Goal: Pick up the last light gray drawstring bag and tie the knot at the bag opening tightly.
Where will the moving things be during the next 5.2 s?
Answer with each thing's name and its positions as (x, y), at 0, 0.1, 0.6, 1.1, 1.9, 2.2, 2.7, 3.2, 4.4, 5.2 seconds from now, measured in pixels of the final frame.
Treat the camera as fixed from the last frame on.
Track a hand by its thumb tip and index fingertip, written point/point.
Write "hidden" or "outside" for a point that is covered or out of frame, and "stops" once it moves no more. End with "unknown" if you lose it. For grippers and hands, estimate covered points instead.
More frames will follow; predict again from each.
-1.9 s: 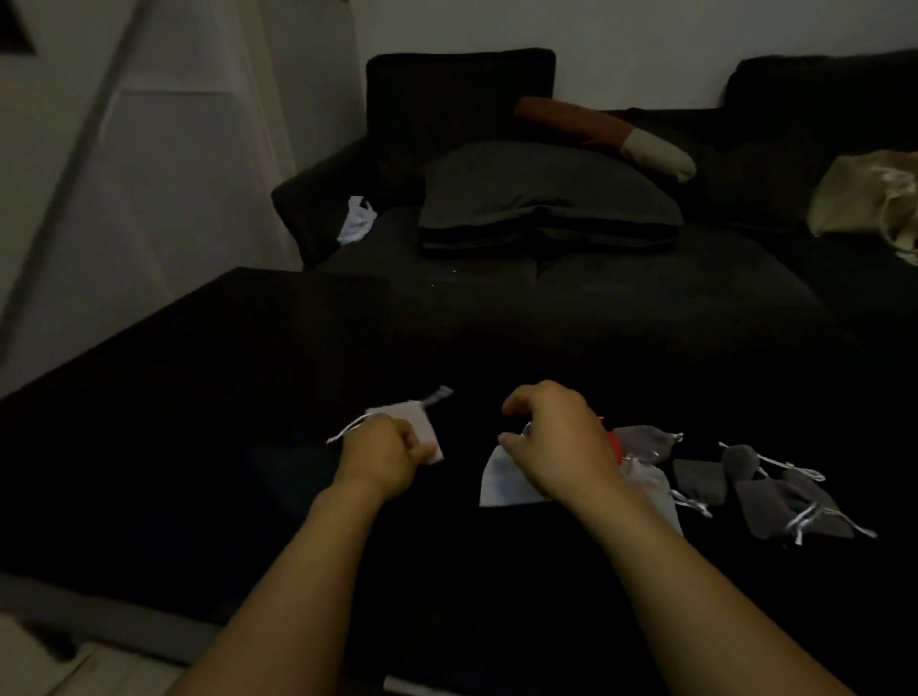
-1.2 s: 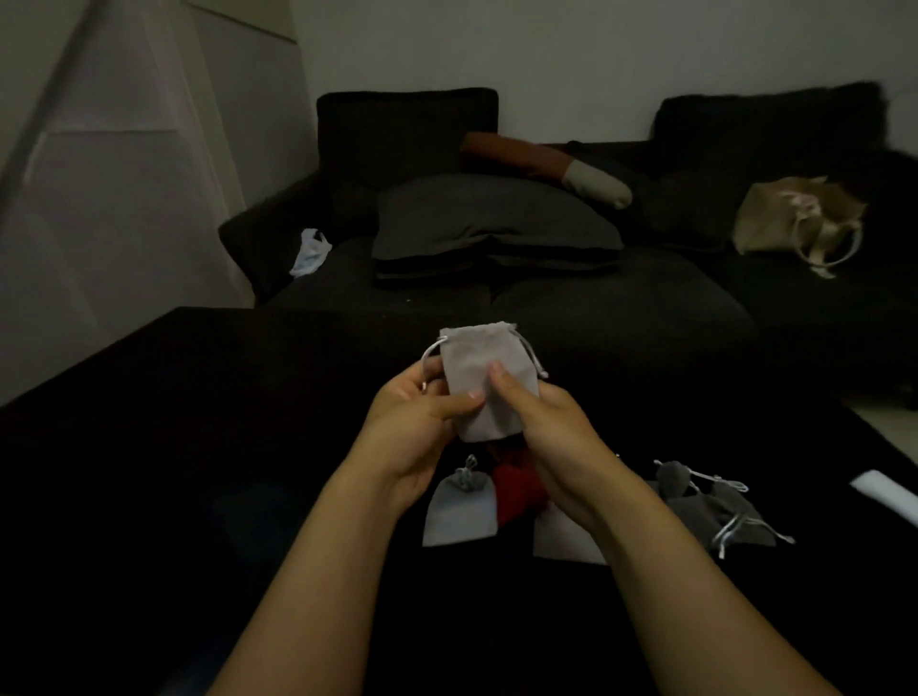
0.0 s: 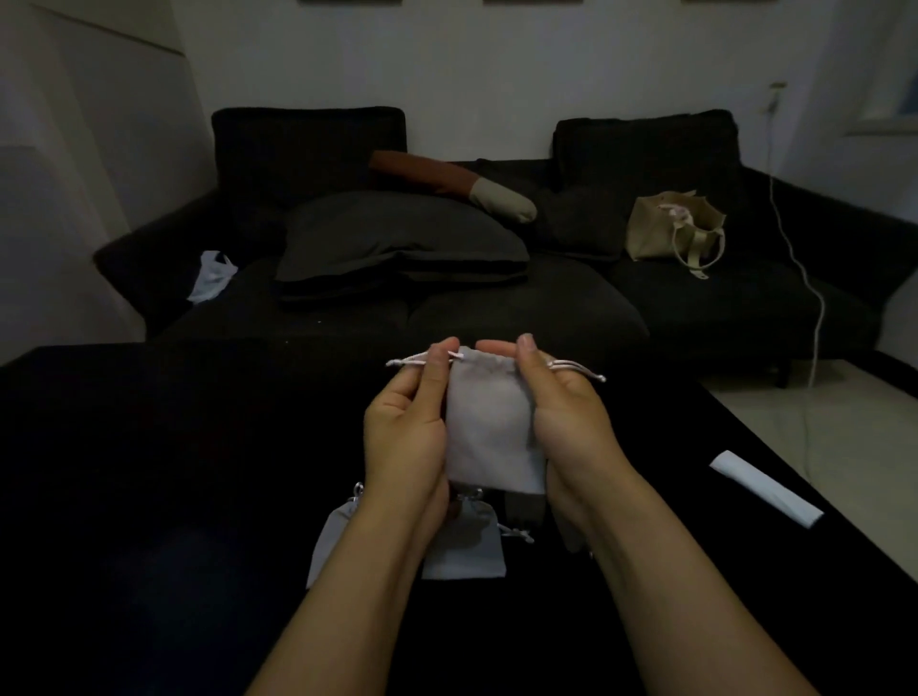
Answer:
light gray drawstring bag: (493, 422) (491, 425) (467, 408) (486, 421) (456, 424) (459, 443) (450, 448) (457, 473) (483, 478) (461, 455)
left hand: (448, 348)/(464, 342) (450, 349)/(471, 345) (400, 346)/(425, 339) (407, 363)/(422, 354) (342, 353)/(350, 378) (349, 347)/(360, 379) (367, 331)/(402, 341) (441, 374)/(459, 374) (454, 384)/(474, 389) (451, 388)/(456, 382)
right hand: (519, 340)/(479, 351) (511, 347)/(470, 361) (536, 344)/(499, 344) (565, 339)/(528, 338) (555, 340)/(529, 359) (556, 339)/(525, 359) (541, 334)/(502, 349) (494, 362)/(478, 355) (497, 389)/(483, 380) (476, 408)/(471, 413)

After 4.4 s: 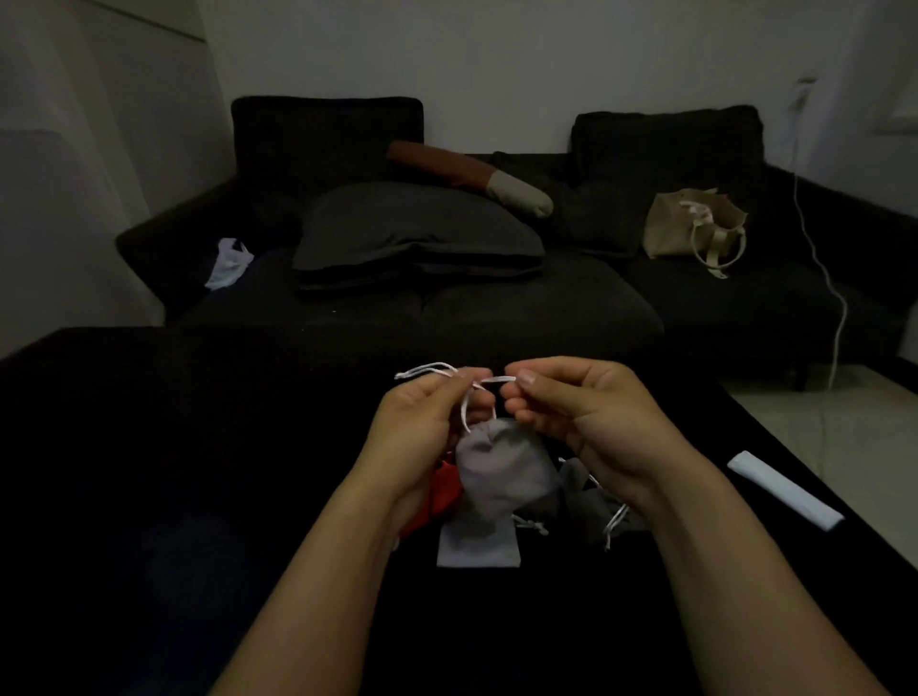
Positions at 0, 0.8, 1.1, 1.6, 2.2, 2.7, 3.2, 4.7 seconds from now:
light gray drawstring bag: (503, 468) (482, 443) (504, 458) (498, 462) (505, 472) (520, 461) (501, 457) (498, 442)
left hand: (476, 373)/(496, 379) (474, 377)/(478, 372) (484, 374)/(491, 374) (480, 387)/(483, 378) (502, 406)/(502, 386) (512, 396)/(523, 377) (490, 385)/(500, 374) (453, 385)/(468, 381)
right hand: (520, 380)/(505, 371) (498, 398)/(492, 403) (488, 407)/(484, 414) (487, 423)/(493, 416) (499, 403)/(491, 396) (509, 398)/(501, 392) (495, 400)/(487, 384) (549, 341)/(529, 344)

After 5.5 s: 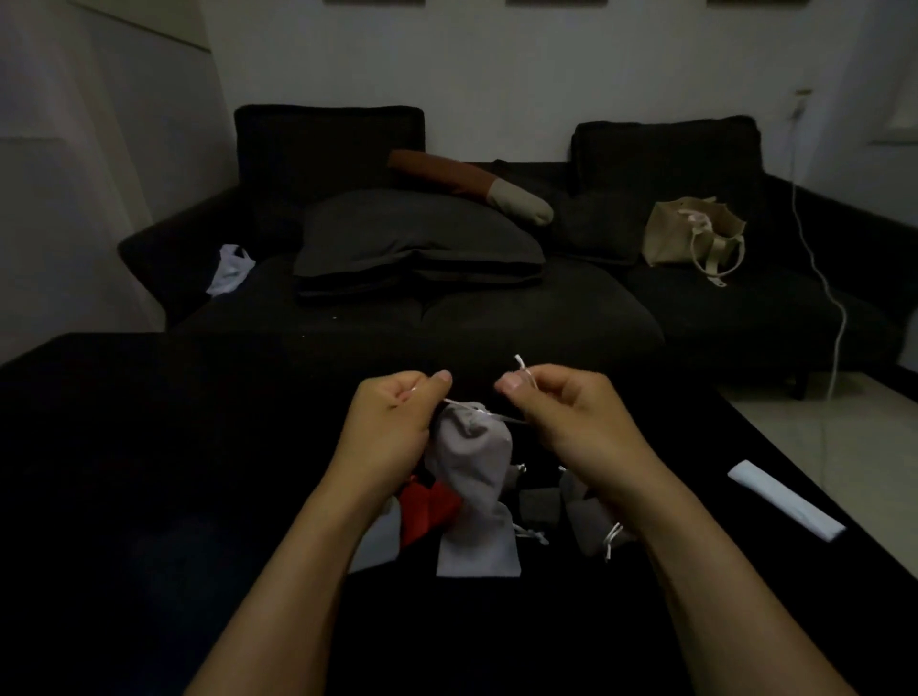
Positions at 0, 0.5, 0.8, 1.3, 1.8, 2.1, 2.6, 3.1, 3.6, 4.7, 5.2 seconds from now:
light gray drawstring bag: (470, 453) (481, 453) (477, 465) (473, 413) (461, 467) (473, 470) (475, 500) (440, 463) (447, 471) (462, 500) (487, 472)
left hand: (446, 372)/(434, 412) (470, 398)/(464, 440) (472, 398)/(463, 445) (455, 384)/(464, 429) (453, 383)/(488, 406) (462, 393)/(479, 401) (480, 417)/(501, 452) (465, 397)/(488, 408) (473, 401)/(489, 400) (481, 437)/(485, 406) (485, 410)/(487, 376)
right hand: (506, 377)/(495, 395) (480, 410)/(494, 457) (479, 404)/(504, 447) (490, 398)/(499, 443) (487, 410)/(491, 445) (486, 395)/(482, 405) (485, 432)/(485, 426) (490, 391)/(495, 402) (478, 400)/(472, 398) (479, 419)/(469, 418) (496, 405)/(488, 407)

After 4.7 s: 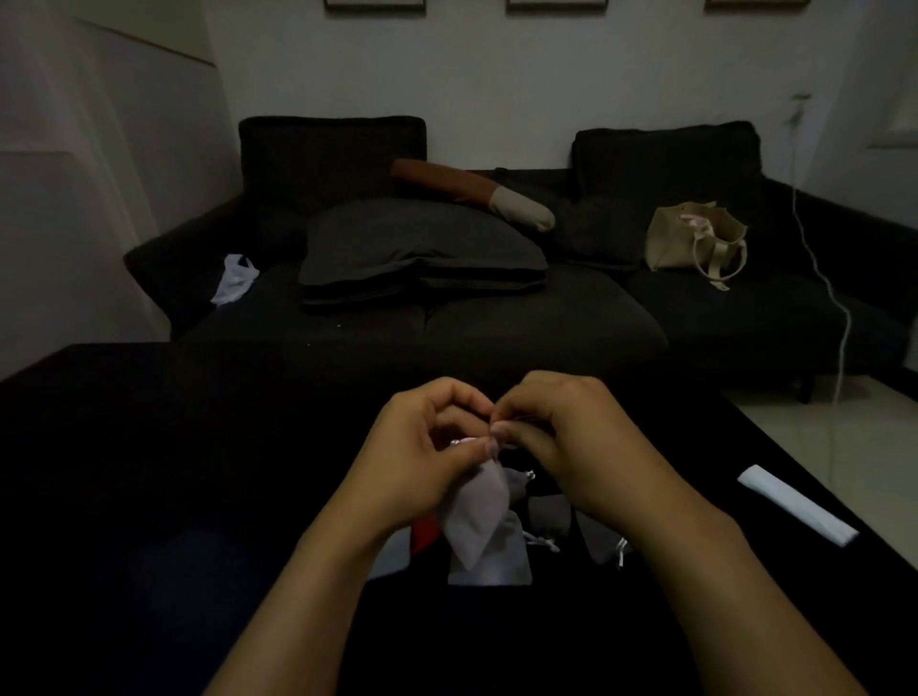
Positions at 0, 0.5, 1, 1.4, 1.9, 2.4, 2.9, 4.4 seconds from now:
light gray drawstring bag: (475, 508) (500, 480) (507, 463) (502, 472) (502, 479) (517, 498) (513, 449) (497, 487)
left hand: (493, 444)/(497, 413) (497, 418)/(498, 383) (493, 390)/(504, 393) (490, 403)/(499, 396) (483, 416)/(498, 397) (508, 437)/(516, 424) (477, 401)/(479, 413) (485, 448)/(483, 440)
right hand: (490, 426)/(481, 426) (507, 412)/(500, 414) (510, 401)/(496, 405) (503, 406)/(482, 420) (503, 401)/(484, 430) (499, 404)/(491, 435) (521, 381)/(518, 417) (499, 458)/(498, 440)

